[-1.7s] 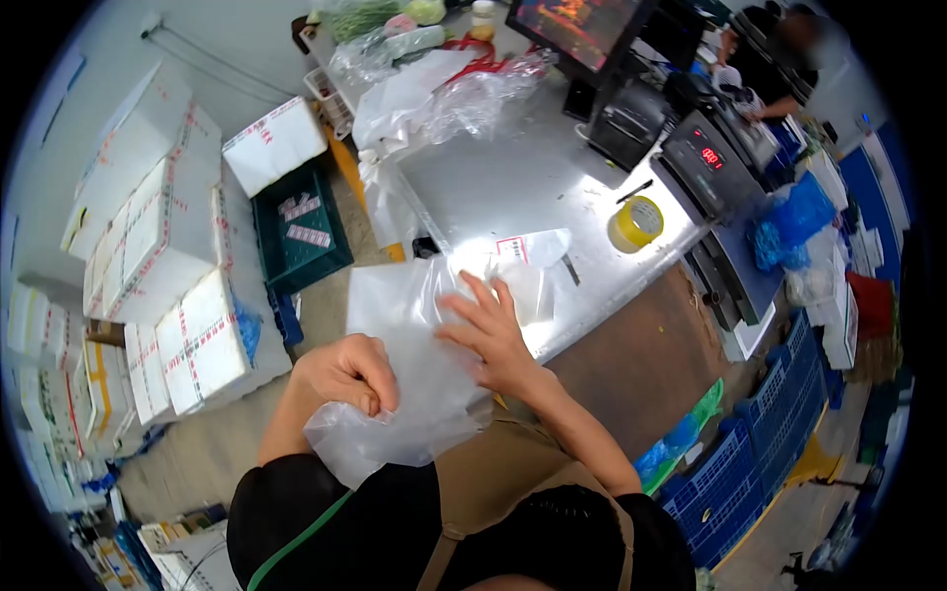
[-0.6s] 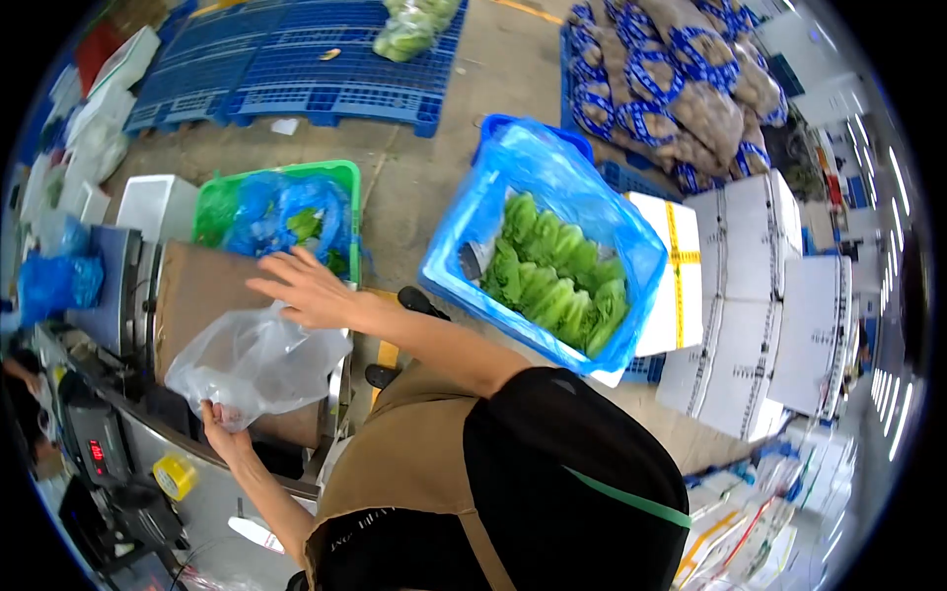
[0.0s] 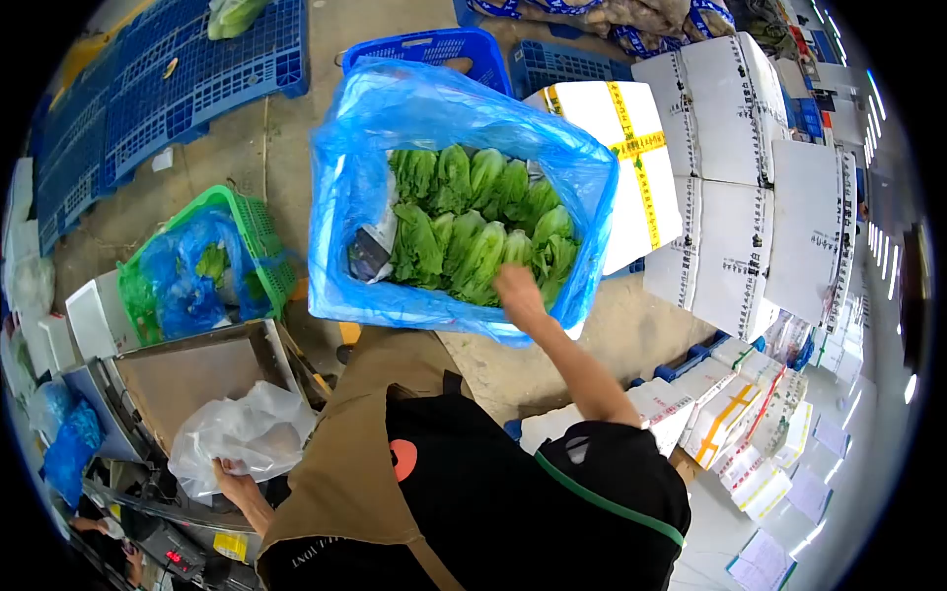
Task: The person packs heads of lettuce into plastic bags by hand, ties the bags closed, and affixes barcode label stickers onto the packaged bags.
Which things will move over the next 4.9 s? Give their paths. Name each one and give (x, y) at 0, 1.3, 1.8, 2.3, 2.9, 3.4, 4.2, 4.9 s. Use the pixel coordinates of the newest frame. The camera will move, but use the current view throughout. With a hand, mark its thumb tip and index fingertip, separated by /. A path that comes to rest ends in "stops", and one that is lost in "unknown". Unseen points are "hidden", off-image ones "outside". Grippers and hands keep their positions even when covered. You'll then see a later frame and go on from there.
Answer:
clear plastic bag: (246, 433) hidden (232, 410) (232, 420) (206, 411) (236, 416) (231, 431) (228, 425)
head of romaine lettuce: (515, 254) hidden hidden hidden (272, 331) (201, 402) (199, 410) (200, 401)

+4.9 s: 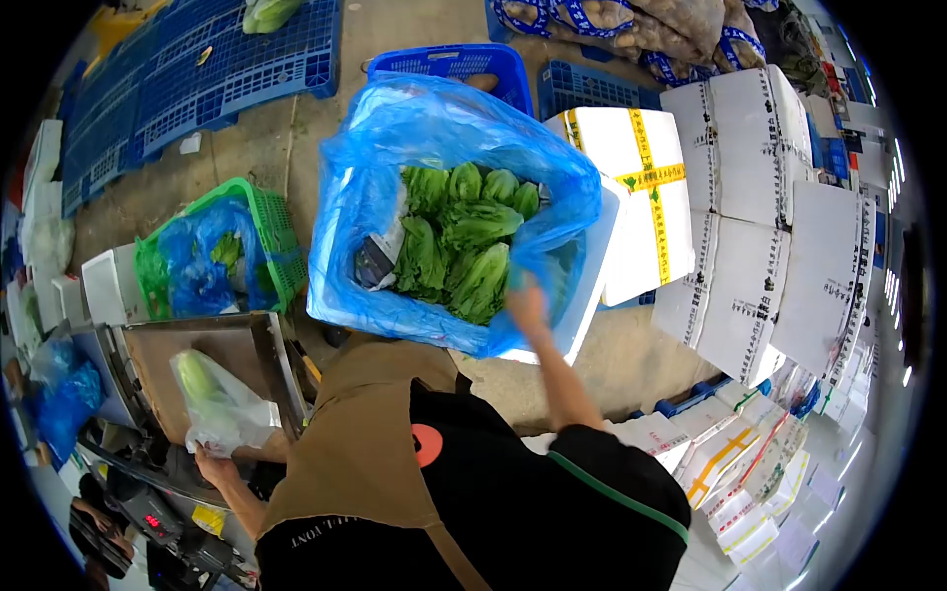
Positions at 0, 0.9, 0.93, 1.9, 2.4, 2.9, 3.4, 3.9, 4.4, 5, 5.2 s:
clear plastic bag: (222, 406) (222, 412) (224, 413) (231, 411) (231, 411) (231, 411) (231, 411) (231, 411) (223, 415) (200, 428) (191, 423)
head of romaine lettuce: (198, 380) (197, 382) (197, 382) (200, 391) (200, 391) (200, 391) (200, 391) (200, 391) (200, 391) (174, 395) (169, 388)
head of romaine lettuce: (481, 281) (488, 268) (488, 268) (227, 376) (216, 437) (216, 456) (223, 448) (220, 438) (251, 464) (197, 404) (194, 393)
loose lettuce leaf: hidden hidden hidden hidden hidden hidden (293, 224) (227, 250) stops
blue plastic box liner: (459, 214) (312, 241) stops
left hand: (194, 443)/(197, 433) (209, 465)/(210, 463) (209, 466)/(210, 463) (186, 381)/(204, 351) (183, 433)/(198, 413) (189, 465)/(182, 445) (193, 466)/(197, 440) (197, 485)/(199, 451) (246, 503)/(249, 502) (201, 517)/(200, 511) (182, 508)/(180, 501)
right hand: (512, 297)/(517, 286) (493, 205)/(502, 224) (492, 207)/(504, 224) (190, 372)/(161, 364) (160, 421)/(155, 419) (145, 390)/(148, 367) (165, 433)/(163, 423) (169, 417)/(182, 401) (224, 476)/(241, 478) (160, 403)/(166, 384) (185, 397)/(170, 377)

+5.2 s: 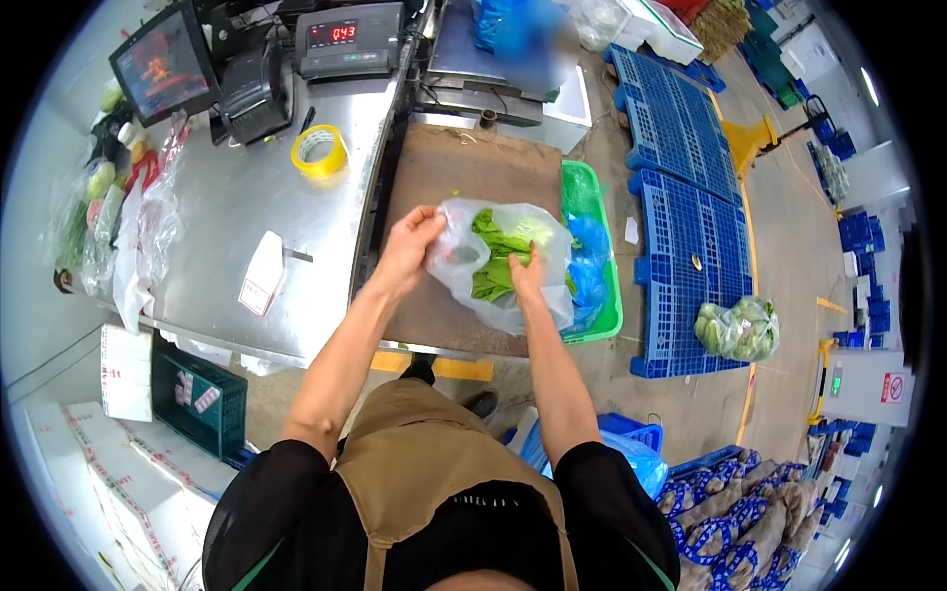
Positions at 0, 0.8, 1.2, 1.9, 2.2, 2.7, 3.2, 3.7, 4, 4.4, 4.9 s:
clear plastic bag: (500, 263) (503, 245) (503, 245) (503, 245) (503, 245) (503, 245) (503, 245) (487, 241) (461, 250) (468, 255) (483, 257)
pair of romaine lettuce heads: hidden (533, 547) (524, 545) (534, 539) (543, 543) (621, 548) (668, 447) (621, 221) (540, 228) (504, 191) (480, 228)
left hand: (441, 217)/(447, 215) (419, 240)/(426, 246) (462, 313)/(464, 317) (502, 355)/(494, 350) (514, 365)/(504, 359) (513, 363)/(506, 358) (511, 279)/(466, 255) (482, 196)/(484, 195) (443, 215)/(454, 212) (439, 210)/(447, 213) (457, 242)/(464, 229)
right hand: (513, 251)/(535, 238) (541, 522)/(547, 527) (540, 518)/(532, 536) (545, 518)/(537, 537) (543, 526)/(541, 544) (585, 550)/(604, 560) (679, 485)/(700, 453) (688, 264)/(693, 221) (576, 228)/(595, 192) (528, 216)/(557, 176) (453, 291)/(437, 261)

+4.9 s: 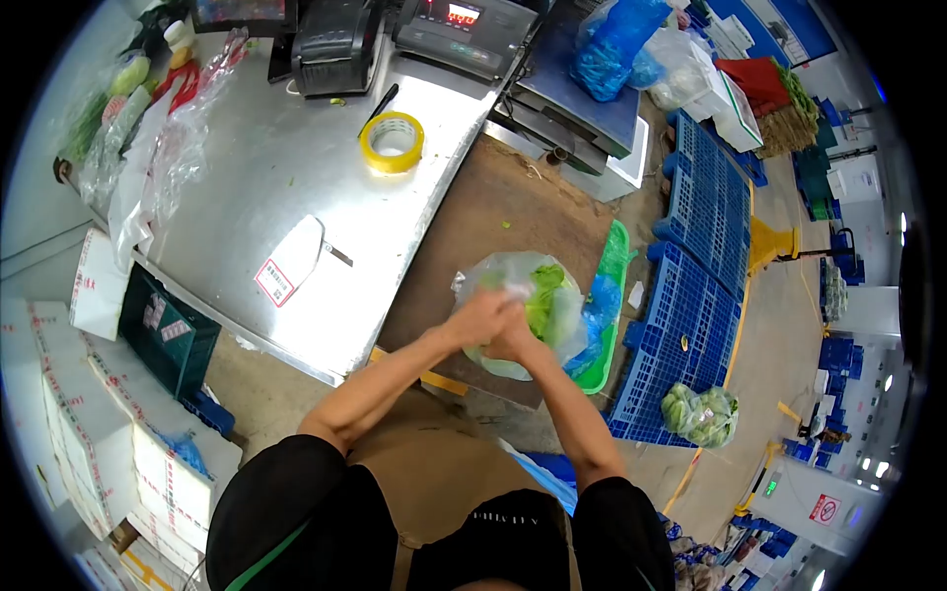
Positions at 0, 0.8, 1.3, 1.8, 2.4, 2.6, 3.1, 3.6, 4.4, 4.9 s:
clear plastic bag: (521, 310) (535, 307) (556, 326) (552, 336) (542, 326) (550, 327) (512, 333) (506, 325) (511, 328) (501, 334)
pair of romaine lettuce heads: (543, 300) (545, 301) (570, 328) (570, 342) (570, 342) (570, 342) (505, 359) (500, 338) (520, 333) (501, 343)
left hand: (519, 309)/(526, 295) (497, 260)/(500, 277) (511, 289)/(508, 300) (467, 291)/(469, 283) (515, 337)/(521, 336) (572, 332)/(578, 302) (565, 361)/(567, 349) (501, 284)/(498, 288) (473, 250)/(476, 255) (538, 316)/(544, 302)
right hand: (486, 339)/(479, 305) (587, 345)/(598, 325) (627, 349)/(644, 330) (603, 367)/(656, 352) (602, 334)/(604, 329) (622, 338)/(620, 334) (603, 318)/(596, 281) (574, 328)/(561, 308) (545, 362)/(542, 376) (577, 312)/(553, 287)

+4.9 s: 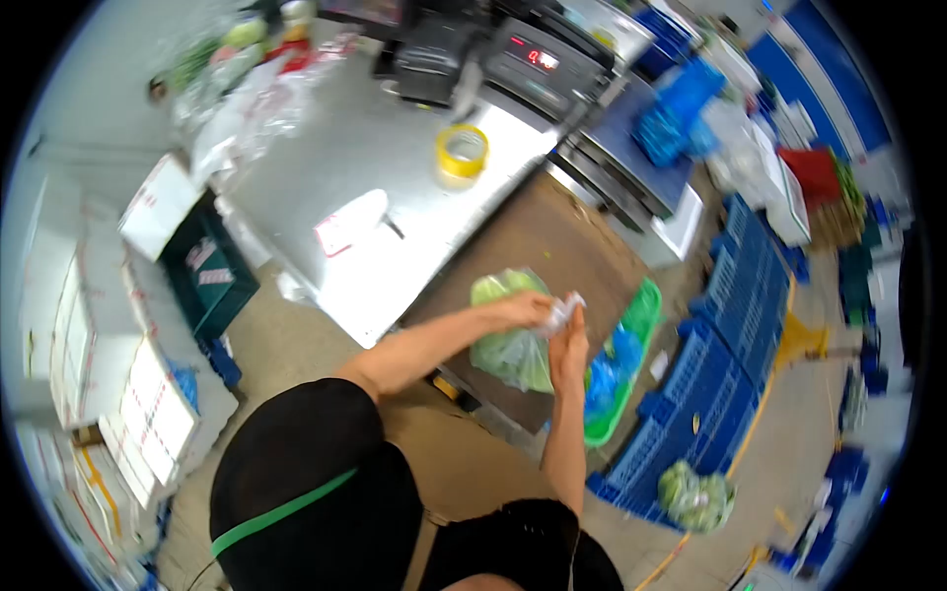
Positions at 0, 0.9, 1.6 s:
clear plastic bag: (518, 331) (507, 332) (492, 334)
pair of romaine lettuce heads: (515, 334) (505, 335) (490, 330)
left hand: (554, 320)/(563, 312) (525, 280)/(526, 280) (348, 238)/(338, 227)
right hand: (590, 323)/(573, 300) (510, 380)/(513, 374) (497, 344)/(501, 325)

